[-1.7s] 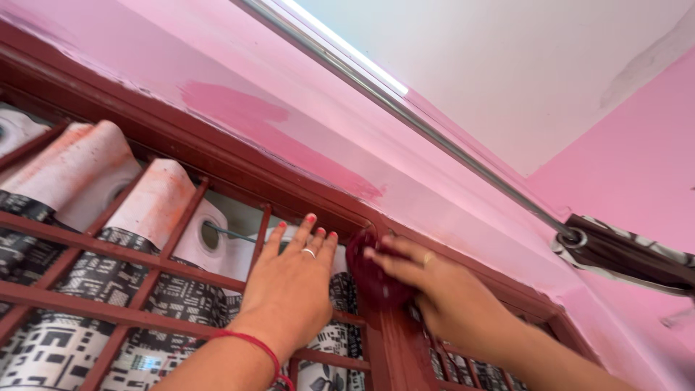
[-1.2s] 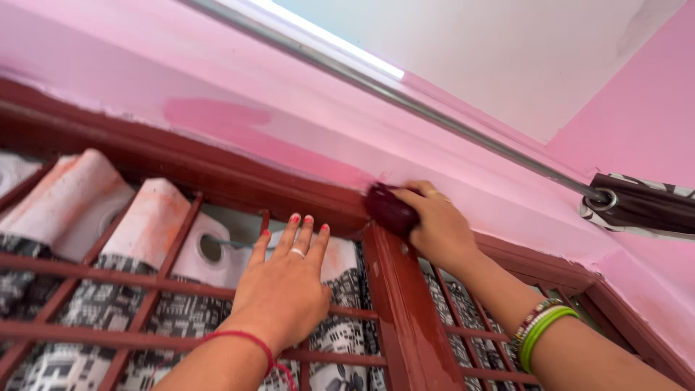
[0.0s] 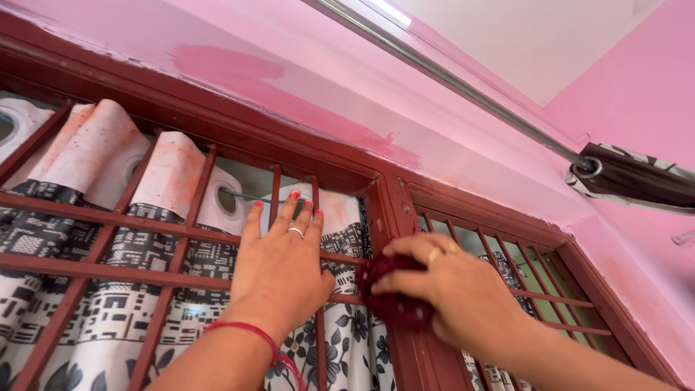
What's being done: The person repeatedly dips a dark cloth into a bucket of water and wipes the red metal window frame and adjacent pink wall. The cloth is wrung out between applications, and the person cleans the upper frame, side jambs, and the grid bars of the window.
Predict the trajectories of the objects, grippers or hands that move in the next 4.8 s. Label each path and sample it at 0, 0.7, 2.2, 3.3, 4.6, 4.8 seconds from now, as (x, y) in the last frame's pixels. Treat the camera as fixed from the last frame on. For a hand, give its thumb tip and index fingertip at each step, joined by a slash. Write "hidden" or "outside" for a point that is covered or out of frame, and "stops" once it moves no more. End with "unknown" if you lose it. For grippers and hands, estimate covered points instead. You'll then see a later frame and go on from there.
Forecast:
dark maroon cloth: (395, 293) (389, 245) (188, 207) (41, 135) outside outside
left hand: (326, 274)/(316, 209) (300, 305)/(291, 222) (62, 335)/(89, 205) outside unknown
right hand: (429, 305)/(377, 289) (432, 266)/(374, 235) (249, 230)/(186, 170) (119, 196)/(31, 119) outside outside

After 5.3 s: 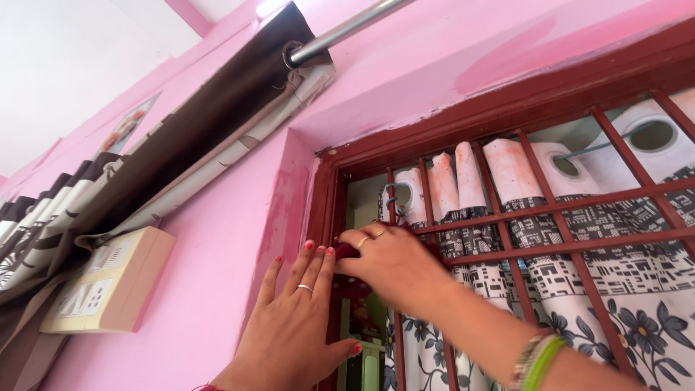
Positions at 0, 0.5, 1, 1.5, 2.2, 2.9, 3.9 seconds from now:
dark maroon cloth: (353, 258) (443, 265) (330, 252) (298, 215) (295, 223) (295, 224) outside
left hand: (353, 344)/(322, 249) (337, 352)/(302, 252) (270, 310)/(279, 234) (253, 303)/(272, 227) (249, 312)/(269, 226) (244, 316)/(266, 227) outside/(238, 376)
right hand: (376, 269)/(336, 262) (452, 304)/(425, 268) (330, 286)/(313, 259) (306, 240)/(294, 211) (313, 241)/(282, 214) (321, 245)/(287, 217) outside

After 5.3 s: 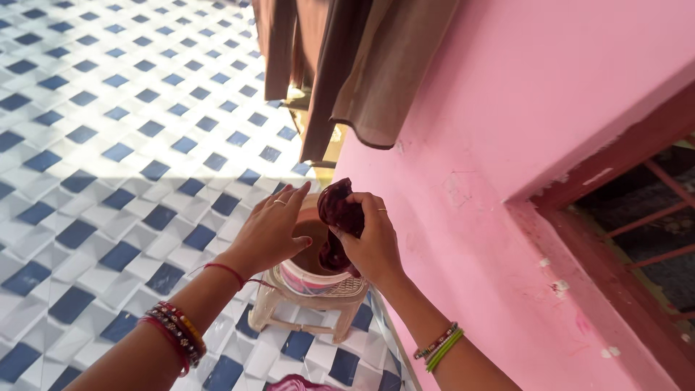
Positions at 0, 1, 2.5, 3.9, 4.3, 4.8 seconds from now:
dark maroon cloth: (339, 220) (311, 219) (315, 228) (338, 206) (340, 201) (336, 191)
left hand: (308, 242)/(306, 182) (303, 229)/(292, 195) (302, 239)/(287, 195) (336, 221)/(329, 165) (336, 223)/(329, 168) (338, 216)/(327, 183)
right hand: (333, 227)/(350, 200) (315, 226)/(315, 202) (321, 237)/(320, 232) (336, 225)/(339, 173) (339, 214)/(348, 191) (334, 201)/(345, 186)

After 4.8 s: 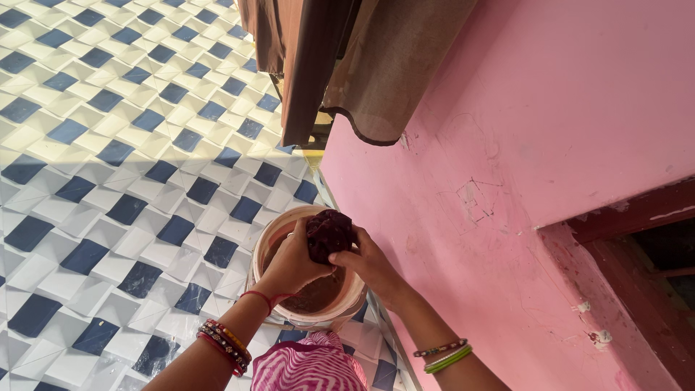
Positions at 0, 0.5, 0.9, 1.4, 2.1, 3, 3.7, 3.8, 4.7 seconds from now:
dark maroon cloth: (329, 235) (320, 260) (318, 260) (323, 261) (331, 261) (335, 251) (406, 318) (449, 354) hidden
left hand: (335, 269)/(315, 219) (331, 283)/(327, 239) (326, 279)/(315, 252) (328, 277)/(315, 242) (329, 274)/(323, 253) (332, 264)/(319, 245) (396, 359)/(394, 270) outside/(443, 308) unknown
right hand: (330, 258)/(341, 225) (334, 256)/(310, 219) (335, 271)/(327, 239) (337, 273)/(324, 229) (339, 277)/(337, 242) (346, 274)/(343, 227) (400, 353)/(430, 293) (439, 390)/(477, 328) unknown

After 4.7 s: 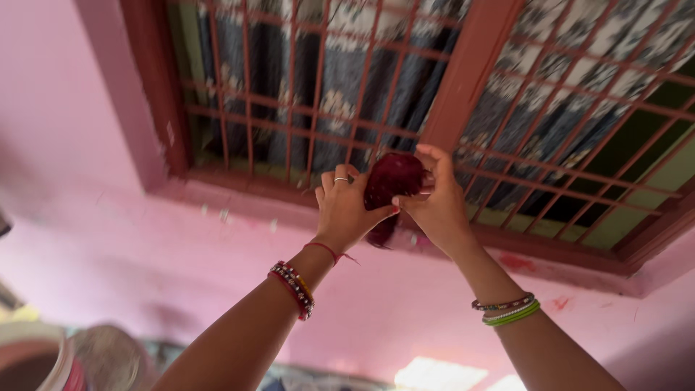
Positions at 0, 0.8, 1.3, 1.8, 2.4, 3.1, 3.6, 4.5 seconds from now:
dark maroon cloth: (391, 190) outside outside outside outside outside outside outside
left hand: (395, 208)/(375, 174) outside outside outside outside outside outside outside
right hand: (394, 200)/(419, 151) outside outside outside outside outside outside outside

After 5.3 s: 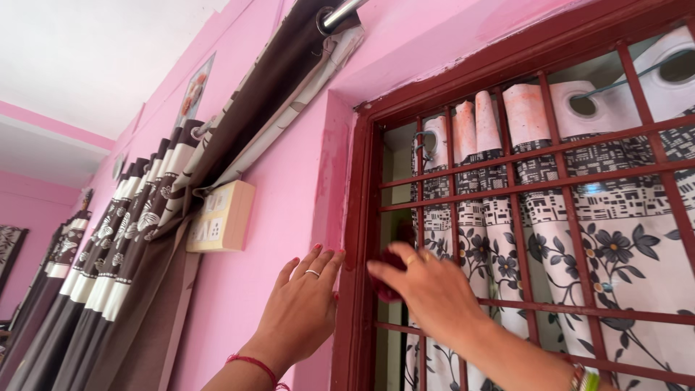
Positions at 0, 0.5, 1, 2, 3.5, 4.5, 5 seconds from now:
dark maroon cloth: (388, 276) (343, 314) (349, 256) (336, 342) (349, 361) outside outside
left hand: (329, 292)/(338, 249) (320, 287)/(318, 246) (313, 284)/(320, 249) (305, 325)/(320, 280) outside/(312, 358) outside outside
right hand: (419, 287)/(378, 267) (335, 350)/(325, 321) (364, 294)/(340, 258) (349, 359)/(324, 347) outside/(340, 368) outside outside

